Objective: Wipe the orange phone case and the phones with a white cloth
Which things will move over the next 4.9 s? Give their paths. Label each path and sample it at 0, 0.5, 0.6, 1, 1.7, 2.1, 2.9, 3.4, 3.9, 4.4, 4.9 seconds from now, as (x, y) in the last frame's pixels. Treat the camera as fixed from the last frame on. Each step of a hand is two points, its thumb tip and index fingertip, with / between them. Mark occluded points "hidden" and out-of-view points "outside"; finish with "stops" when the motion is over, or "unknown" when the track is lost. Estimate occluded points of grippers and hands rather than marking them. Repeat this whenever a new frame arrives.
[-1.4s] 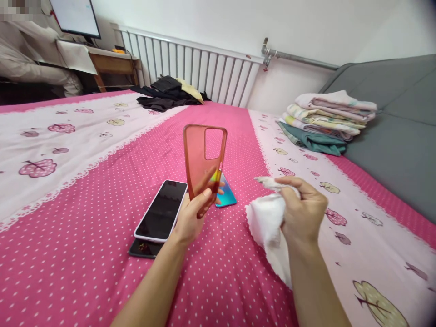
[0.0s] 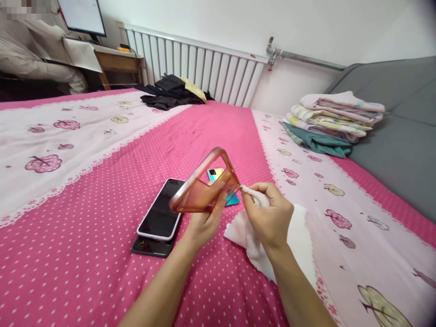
orange translucent phone case: (203, 189) (207, 183) (206, 183) (194, 177) (201, 187) (201, 186) (189, 178) (196, 181) (192, 180) (189, 178) (194, 178)
white cloth: (262, 242) (282, 239) (283, 239) (284, 239) (282, 240) (282, 240) (258, 246) (282, 242) (278, 242) (255, 237) (254, 244)
left hand: (228, 193)/(231, 176) (226, 190)/(227, 178) (224, 190)/(225, 179) (216, 186)/(217, 181) (221, 191)/(220, 184) (220, 190)/(219, 181) (211, 185)/(211, 180) (218, 189)/(220, 182) (214, 186)/(215, 182) (210, 182)/(210, 180) (215, 183)/(214, 185)
right hand: (246, 190)/(248, 191) (237, 196)/(232, 193) (236, 196)/(231, 196) (233, 199)/(227, 195) (233, 200)/(226, 187) (233, 199)/(225, 190) (238, 200)/(227, 194) (235, 201)/(229, 185) (227, 210)/(216, 196) (249, 188)/(243, 184) (236, 191)/(224, 191)

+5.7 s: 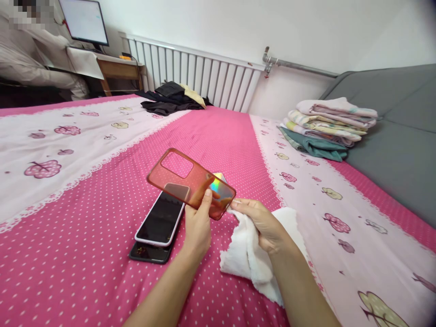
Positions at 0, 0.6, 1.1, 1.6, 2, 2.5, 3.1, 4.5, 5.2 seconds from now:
orange translucent phone case: (193, 183) (192, 184) (192, 183) (192, 184) (192, 184) (193, 185) (187, 182) (193, 184) (204, 188)
white cloth: (252, 251) (251, 249) (251, 249) (251, 249) (251, 249) (251, 252) (254, 257) (251, 271) (279, 250)
right hand: (230, 204)/(224, 205) (232, 200)/(224, 199) (232, 199)/(225, 196) (232, 198)/(225, 196) (233, 198)/(226, 195) (231, 202)/(224, 200) (224, 218)/(222, 223) (213, 225)/(200, 217) (223, 207)/(216, 196)

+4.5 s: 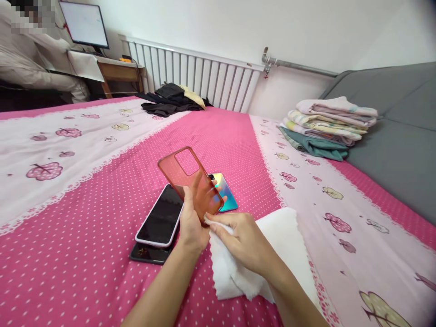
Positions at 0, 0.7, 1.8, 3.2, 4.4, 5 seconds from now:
orange translucent phone case: (193, 184) (203, 188) (212, 194) (219, 194) (221, 195) (230, 190)
white cloth: (251, 271) (278, 250) (256, 266) (254, 269) (252, 272) (244, 259)
left hand: (186, 183)/(201, 171) (188, 187)/(214, 176) (197, 186)/(214, 176) (206, 185)/(221, 179) (207, 187)/(222, 180) (216, 196)/(243, 200)
right hand: (212, 225)/(200, 218) (222, 208)/(215, 196) (221, 221)/(215, 220) (217, 230)/(207, 234) (213, 233)/(205, 239) (226, 204)/(224, 202)

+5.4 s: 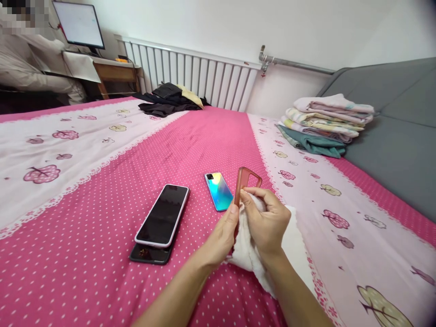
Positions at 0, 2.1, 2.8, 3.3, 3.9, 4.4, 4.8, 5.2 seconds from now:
orange translucent phone case: hidden hidden (221, 196) (224, 203) (219, 201) (212, 193) stops
white cloth: (251, 250) (247, 263) (245, 270) (252, 273) (252, 260) (256, 262) (254, 264) (249, 262)
right hand: (244, 193)/(244, 191) (217, 213)/(210, 207) (209, 235)/(210, 254) (220, 236)/(216, 251) (230, 209)/(222, 211) (235, 227)/(230, 230) (228, 227)/(221, 229) (221, 215)/(225, 216)

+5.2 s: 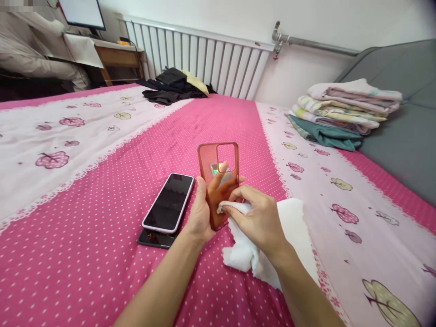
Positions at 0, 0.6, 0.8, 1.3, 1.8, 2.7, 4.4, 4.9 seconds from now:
orange translucent phone case: (219, 182) (218, 182) (221, 181) (234, 182) (232, 181) (221, 184) (241, 181) (241, 183)
left hand: (201, 172)/(228, 164) (203, 176)/(226, 166) (205, 177)/(228, 165) (224, 187)/(242, 178) (222, 186)/(241, 178) (199, 183)/(233, 168) (236, 208)/(246, 179) (237, 210)/(248, 184)
right hand: (225, 204)/(230, 205) (228, 198)/(224, 193) (234, 193)/(229, 188) (245, 188)/(242, 185) (235, 197)/(229, 195) (240, 201)/(236, 198) (256, 189)/(246, 178) (248, 191)/(243, 186)

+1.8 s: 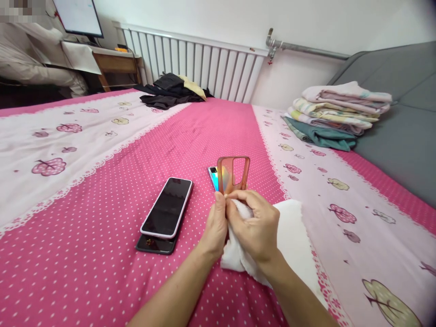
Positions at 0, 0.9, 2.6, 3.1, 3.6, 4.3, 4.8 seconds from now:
orange translucent phone case: (230, 184) (219, 187) (239, 184) (239, 186) (248, 200) (244, 201) (207, 182)
white cloth: (247, 254) (254, 254) (254, 252) (255, 248) (260, 258) (279, 268) (261, 260)
left hand: (220, 190)/(239, 181) (197, 187)/(231, 172) (234, 212)/(243, 182) (235, 213)/(246, 187) (242, 228)/(245, 184) (239, 227)/(228, 176) (192, 182)/(221, 169)
right hand: (234, 200)/(228, 198) (239, 204)/(234, 201) (253, 192)/(244, 182) (246, 194)/(241, 189) (252, 196)/(247, 199) (268, 193)/(276, 206) (260, 186)/(258, 183)

